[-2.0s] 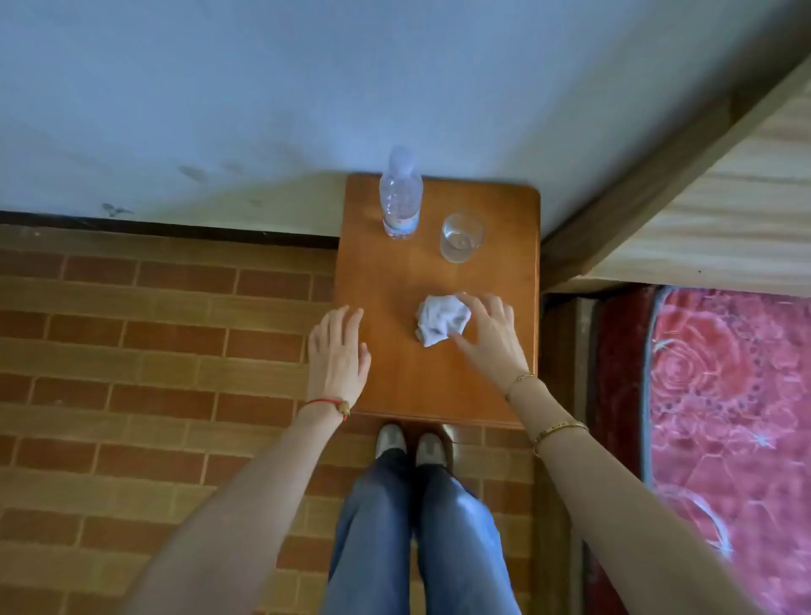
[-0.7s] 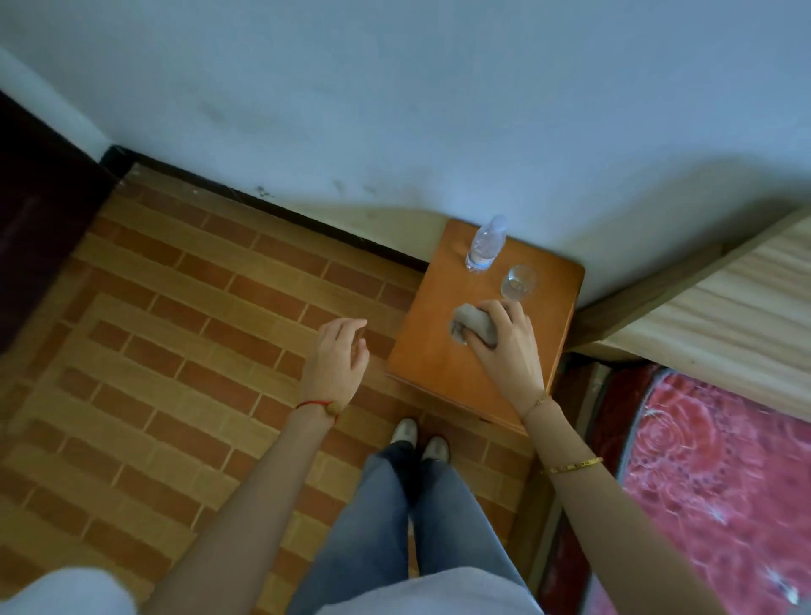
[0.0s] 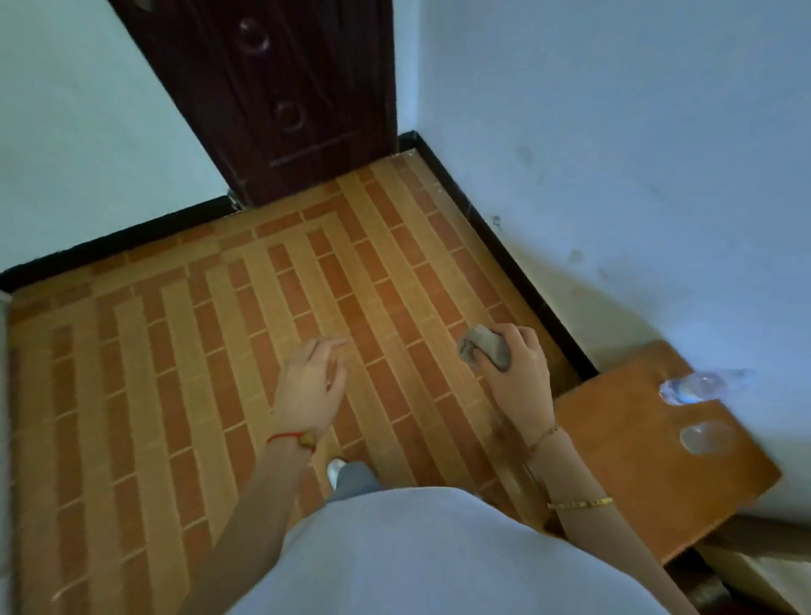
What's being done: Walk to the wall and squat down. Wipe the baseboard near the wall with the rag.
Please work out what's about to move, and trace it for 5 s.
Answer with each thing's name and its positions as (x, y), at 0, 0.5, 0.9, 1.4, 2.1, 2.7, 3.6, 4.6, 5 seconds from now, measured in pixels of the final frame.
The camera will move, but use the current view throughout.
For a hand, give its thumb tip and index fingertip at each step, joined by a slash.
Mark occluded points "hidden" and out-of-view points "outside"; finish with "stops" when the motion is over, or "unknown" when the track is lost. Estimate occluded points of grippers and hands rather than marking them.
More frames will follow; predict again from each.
small gray rag: (485, 346) (244, 284) (152, 219) (37, 155) outside outside outside (20, 285) (4, 292)
left hand: (336, 360)/(343, 343) (75, 378)/(80, 361) outside outside outside outside outside (18, 311)/(15, 305) (17, 312)/(14, 306)
right hand: (475, 351)/(488, 335) (237, 292)/(242, 273) (147, 228)/(150, 211) (34, 162)/(35, 151) outside outside outside (26, 285)/(24, 284) (12, 295)/(5, 292)

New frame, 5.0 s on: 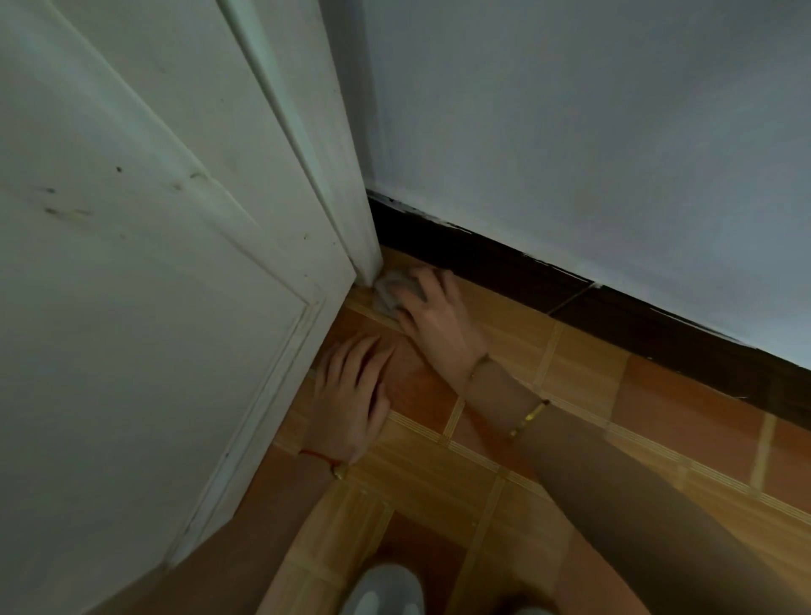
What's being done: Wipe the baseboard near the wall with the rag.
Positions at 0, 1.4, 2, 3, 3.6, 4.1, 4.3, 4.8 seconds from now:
small gray rag: (399, 293) (462, 302) (511, 320) (431, 262) (494, 276) (510, 283) (540, 291) (488, 282)
right hand: (404, 314)/(399, 292) (452, 323)/(471, 298) (499, 334)/(524, 317) (417, 256)/(447, 261) (488, 261)/(510, 276) (512, 273)/(529, 287) (541, 277)/(558, 292) (489, 276)/(508, 282)

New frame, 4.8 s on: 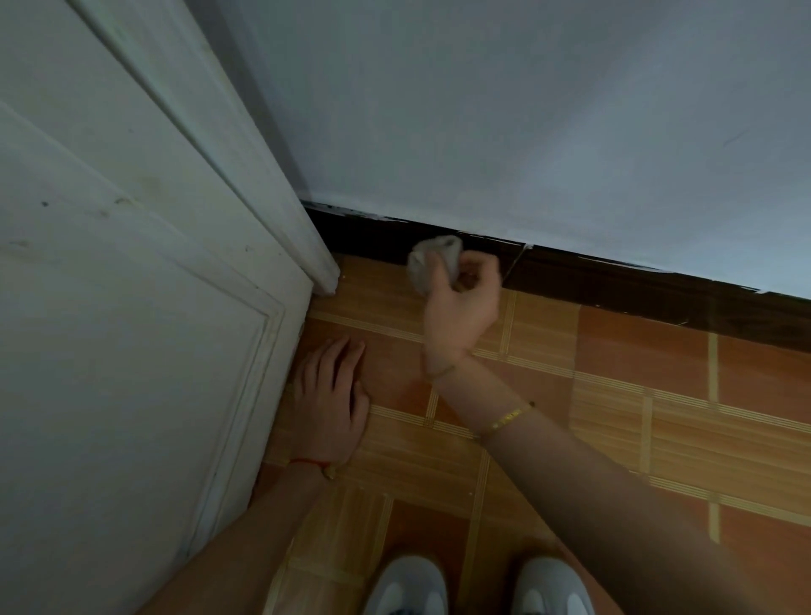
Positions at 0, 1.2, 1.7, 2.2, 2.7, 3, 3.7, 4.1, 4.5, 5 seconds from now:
small gray rag: (435, 262) (473, 269) (539, 293) (572, 319) (534, 313) (605, 328) (655, 340) (595, 327) (687, 348) (697, 330)
left hand: (355, 382)/(355, 344) (431, 362)/(429, 333) (432, 364)/(430, 332) (430, 364)/(430, 333) (428, 366)/(429, 333) (430, 365)/(430, 333) (486, 367)/(483, 335) (505, 375)/(502, 340) stops
right hand: (434, 257)/(453, 259) (468, 263)/(489, 262) (536, 289)/(557, 283) (559, 328)/(571, 308) (530, 326)/(533, 303) (592, 335)/(604, 318) (645, 349)/(656, 333) (590, 341)/(595, 320) (673, 354)/(684, 342) (697, 328)/(719, 324)

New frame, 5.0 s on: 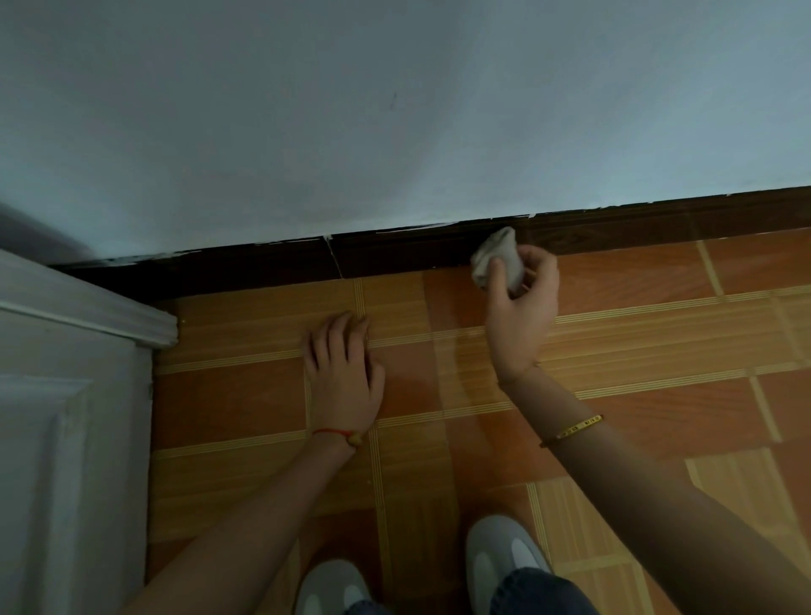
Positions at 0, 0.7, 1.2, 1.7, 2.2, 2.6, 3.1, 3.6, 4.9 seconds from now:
small gray rag: (498, 260) (456, 248) (461, 252) (348, 267) (475, 242) (469, 249) (442, 268) (526, 246) (564, 248)
left hand: (368, 354)/(361, 322) (369, 353)/(362, 322) (369, 353)/(362, 322) (402, 371)/(356, 361) (369, 355)/(362, 323) (368, 354)/(361, 322) (368, 354)/(361, 322) (368, 355)/(362, 324) (426, 343)/(418, 315)
right hand: (496, 258)/(513, 249) (451, 246)/(475, 236) (455, 250)/(477, 242) (341, 270)/(360, 253) (470, 239)/(498, 228) (466, 247)/(486, 231) (440, 270)/(460, 253) (525, 239)/(548, 230) (567, 242)/(587, 232)

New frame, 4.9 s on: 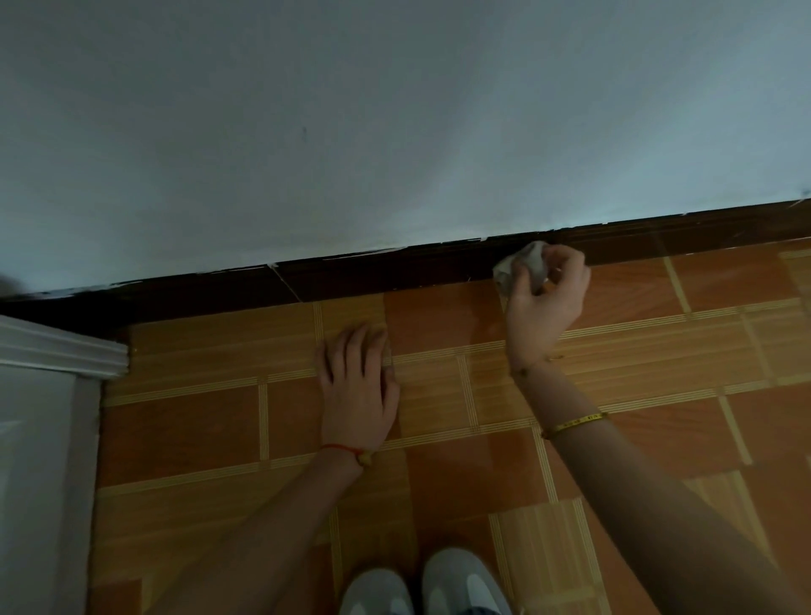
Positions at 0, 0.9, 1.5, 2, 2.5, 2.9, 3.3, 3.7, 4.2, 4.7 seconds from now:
small gray rag: (521, 269) (483, 294) (540, 290) (558, 288) (473, 299) (593, 283) (513, 293) (587, 256) (589, 254) (524, 265)
left hand: (386, 367)/(379, 338) (387, 368)/(378, 337) (387, 370)/(377, 338) (386, 369)/(377, 338) (389, 370)/(377, 337) (432, 368)/(415, 332) (461, 353)/(441, 323) stops
right hand: (524, 264)/(544, 253) (465, 305)/(476, 283) (528, 296)/(537, 275) (551, 299)/(554, 275) (470, 310)/(462, 290) (588, 295)/(589, 272) (508, 310)/(502, 290) (585, 254)/(612, 239) (584, 252)/(612, 240) (523, 268)/(547, 247)

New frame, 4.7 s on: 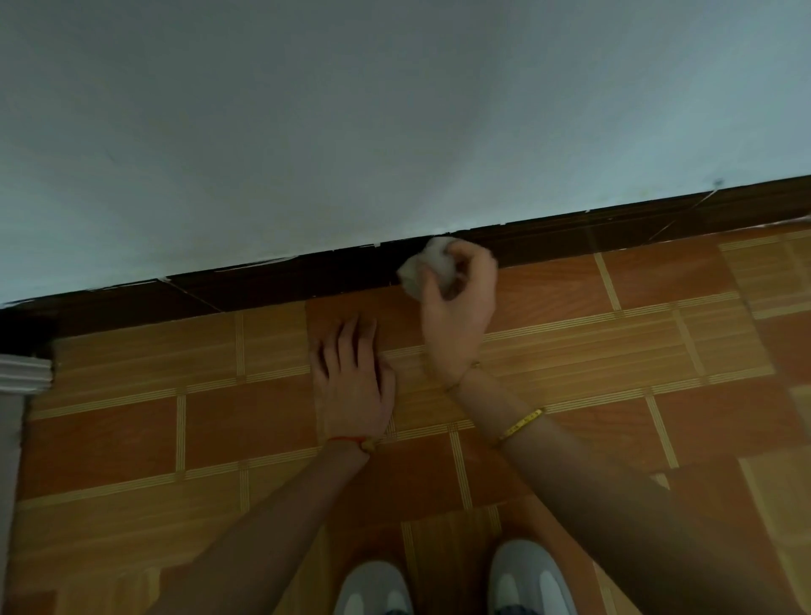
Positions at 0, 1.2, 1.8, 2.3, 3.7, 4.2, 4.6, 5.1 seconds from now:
small gray rag: (427, 268) (414, 275) (419, 290) (478, 258) (507, 254) (553, 251) (474, 271) (473, 266)
right hand: (427, 271)/(448, 249) (408, 281)/(425, 256) (418, 297)/(435, 272) (476, 257)/(498, 238) (504, 251)/(526, 234) (558, 245)/(580, 234) (472, 274)/(484, 253) (471, 267)/(482, 244)

